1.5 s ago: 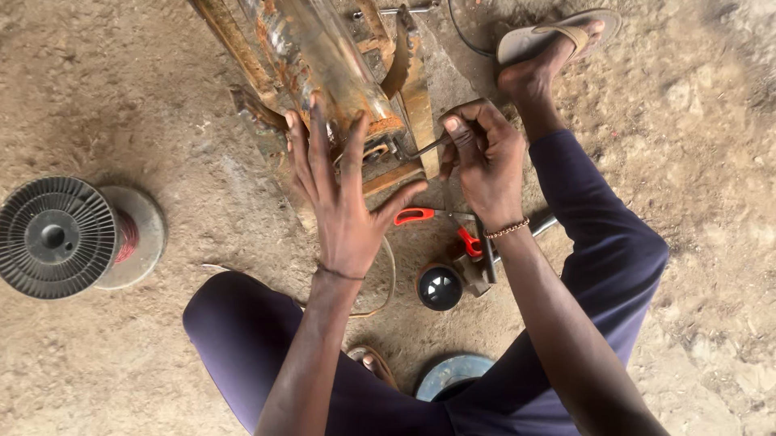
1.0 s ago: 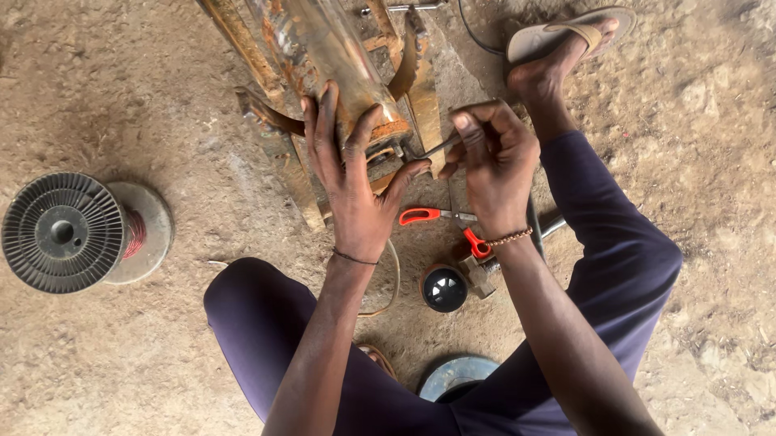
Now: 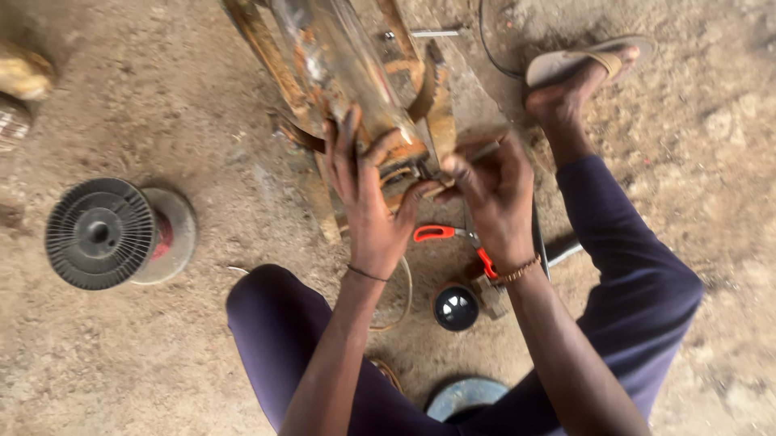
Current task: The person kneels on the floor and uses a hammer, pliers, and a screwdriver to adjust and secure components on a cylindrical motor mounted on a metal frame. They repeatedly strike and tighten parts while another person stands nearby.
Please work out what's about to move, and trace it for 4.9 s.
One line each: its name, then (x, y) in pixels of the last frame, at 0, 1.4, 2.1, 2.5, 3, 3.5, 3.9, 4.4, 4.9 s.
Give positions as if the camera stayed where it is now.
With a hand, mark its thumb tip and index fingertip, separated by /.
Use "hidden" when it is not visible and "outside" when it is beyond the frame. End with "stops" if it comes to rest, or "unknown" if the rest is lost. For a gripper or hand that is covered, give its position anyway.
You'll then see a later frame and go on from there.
rusty cylindrical steel motor: (348, 73) (341, 80) (340, 72) (345, 85) (342, 85) (327, 68) (321, 47) stops
L-shaped hex key: (467, 160) (465, 159) (473, 160) (473, 160) (475, 165) (438, 172) (433, 168) (429, 167) (417, 169)
dark steel pipe: (540, 236) hidden (502, 261) (657, 143) (650, 70) (625, 47) (609, 37) (591, 30) outside
left hand: (436, 181)/(393, 132) (402, 184)/(393, 136) (342, 160)/(390, 154) (346, 141)/(393, 136) (349, 138)/(394, 136) (352, 140)/(407, 138) (361, 137)/(401, 147) (366, 125)/(414, 141) (353, 131)/(407, 140)
right hand: (450, 162)/(461, 144) (447, 168)/(450, 171) (489, 208)/(499, 199) outside/(718, 140) outside/(703, 45) (775, 41)/(612, 71) outside outside outside

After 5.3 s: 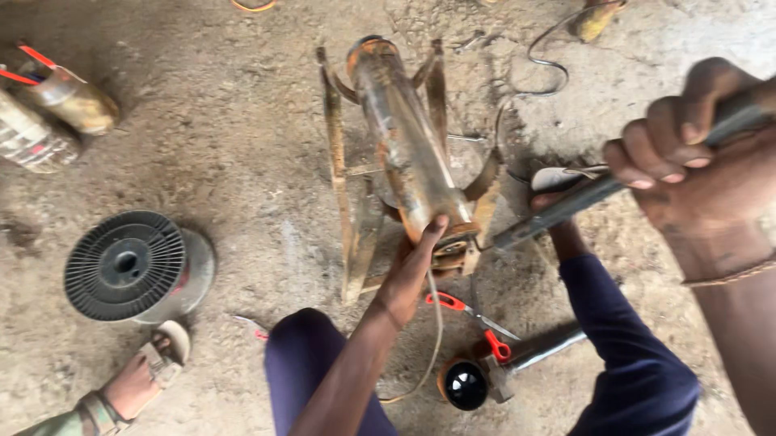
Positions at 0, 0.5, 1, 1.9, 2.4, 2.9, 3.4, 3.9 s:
rusty cylindrical steel motor: (407, 143) (416, 155) (417, 158) (411, 126) (423, 161) stops
L-shaped hex key: (484, 248) (485, 254) (483, 252) hidden hidden (457, 248) (474, 254) (478, 256)
dark steel pipe: (643, 173) (613, 181) (616, 177) (580, 221) (560, 246) (534, 349) hidden hidden
left hand: (442, 222)/(454, 231) (468, 265)/(477, 220) (425, 275)/(462, 239) (418, 247)/(461, 231) (433, 299)/(458, 269) outside/(489, 429) (431, 290)/(430, 283) (421, 283)/(415, 268)
right hand: outside/(698, 141) (773, 100)/(685, 159) (737, 116)/(667, 171) (572, 203)/(495, 226) outside/(696, 144) (557, 296)/(555, 301) (512, 261)/(478, 283) (504, 248)/(473, 263)

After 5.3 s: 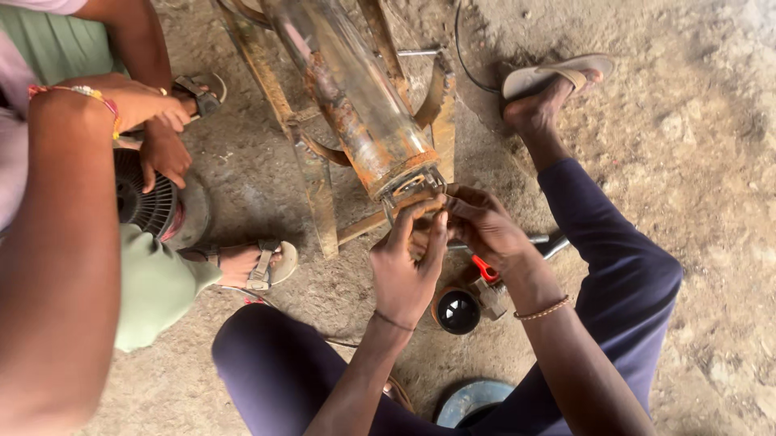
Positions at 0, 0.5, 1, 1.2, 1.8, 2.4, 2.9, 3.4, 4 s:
L-shaped hex key: (441, 191) (439, 188) (437, 184) (421, 201) (431, 182) (450, 200) (453, 204) (450, 195) (462, 212)
left hand: (440, 222)/(433, 205) (391, 209)/(390, 199) (305, 217)/(314, 211) (320, 212)/(329, 206) (349, 211)/(359, 206) (441, 200)/(463, 183) (441, 195)/(456, 189) (444, 192)/(459, 185) (450, 192)/(467, 191)
right hand: (452, 200)/(440, 198) (450, 212)/(436, 179) (422, 234)/(421, 219) (406, 216)/(403, 217) (442, 190)/(423, 190) (458, 215)/(453, 204) (457, 210)/(451, 213) (472, 216)/(461, 224) (487, 211)/(473, 222)

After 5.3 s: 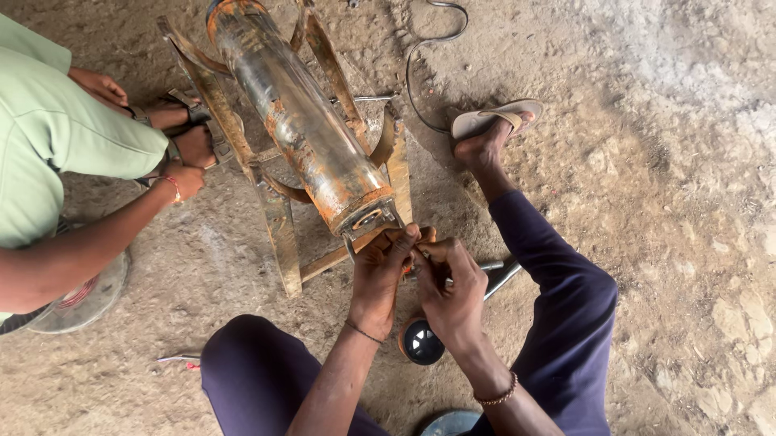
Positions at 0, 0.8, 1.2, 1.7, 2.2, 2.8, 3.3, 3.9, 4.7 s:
left hand: (411, 232)/(415, 242) (412, 234)/(422, 233) (412, 233)/(420, 236) (408, 230)/(418, 232) (405, 232)/(416, 234) (407, 232)/(418, 234) (402, 229)/(414, 224) (401, 231)/(416, 228) (398, 225)/(424, 215)
right hand: (420, 252)/(424, 251) (415, 273)/(419, 257) (436, 249)/(419, 270) (419, 254)/(424, 255) (446, 248)/(413, 262) (426, 258)/(428, 259) (454, 246)/(430, 266) (420, 244)/(419, 258) (428, 251)/(420, 264)

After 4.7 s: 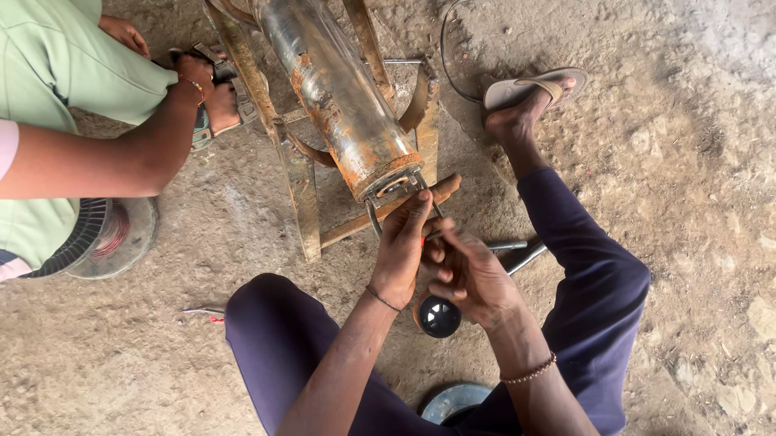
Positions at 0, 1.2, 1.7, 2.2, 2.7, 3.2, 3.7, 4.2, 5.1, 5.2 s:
rusty cylindrical steel motor: (338, 97) (338, 97) (338, 97) (338, 97) (338, 97) (395, 168) (391, 177) (382, 175) stops
L-shaped hex key: (434, 206) (462, 282) (450, 277) (465, 284) (441, 293) (441, 289) (436, 296) (432, 299) (417, 236) (407, 215)
left hand: (423, 195)/(451, 186) (457, 298)/(455, 298) (455, 296)/(436, 290) (458, 288)/(445, 280) (334, 210)/(334, 192) (333, 181)/(396, 163) (331, 186)/(402, 155) (336, 183)/(410, 149) (338, 173)/(406, 160) (337, 175)/(403, 162)
right hand: (452, 223)/(443, 237) (481, 247)/(470, 248) (468, 268)/(447, 269) (465, 291)/(446, 285) (440, 304)/(428, 296) (445, 300)/(432, 300) (443, 303)/(428, 303) (442, 303)/(426, 305) (432, 253)/(410, 248) (419, 229)/(402, 239)

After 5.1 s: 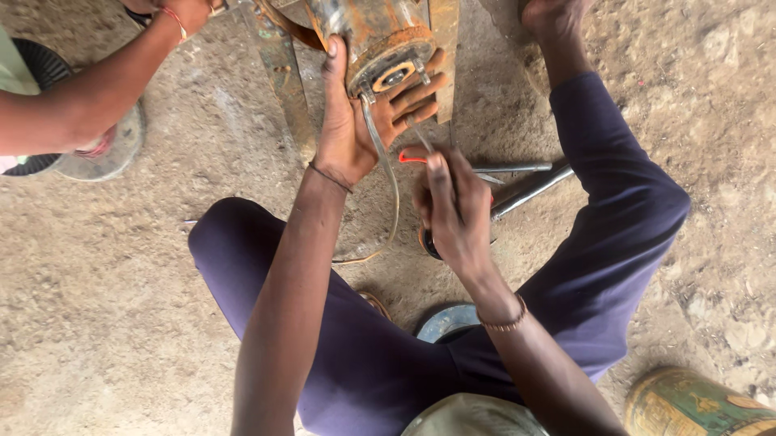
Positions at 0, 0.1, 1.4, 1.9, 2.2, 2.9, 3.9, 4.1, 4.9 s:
rusty cylindrical steel motor: (373, 36) (373, 34) (373, 28) (374, 33) (373, 35) outside stops
L-shaped hex key: (424, 142) (412, 113) (394, 88) (383, 91) (383, 92) (448, 169) hidden hidden hidden
red-handled scissors: (415, 157) (415, 157) (415, 157) (415, 157) (415, 157) (415, 157) (443, 158) (444, 157) (514, 142)
left hand: (325, 51)/(417, 43) (324, 53)/(414, 46) (334, 55)/(422, 49) (333, 58)/(422, 58) (331, 52)/(433, 65) (332, 83)/(352, 72) (332, 88)/(343, 78) (337, 86)/(346, 70) (338, 60)/(348, 55)
right hand: (440, 162)/(415, 157) (426, 131)/(405, 145) (405, 105)/(406, 80) (404, 98)/(383, 136) (411, 111)/(389, 135) (443, 169)/(448, 155) (442, 168)/(454, 136) (457, 154)/(466, 135) (531, 110)/(524, 118)

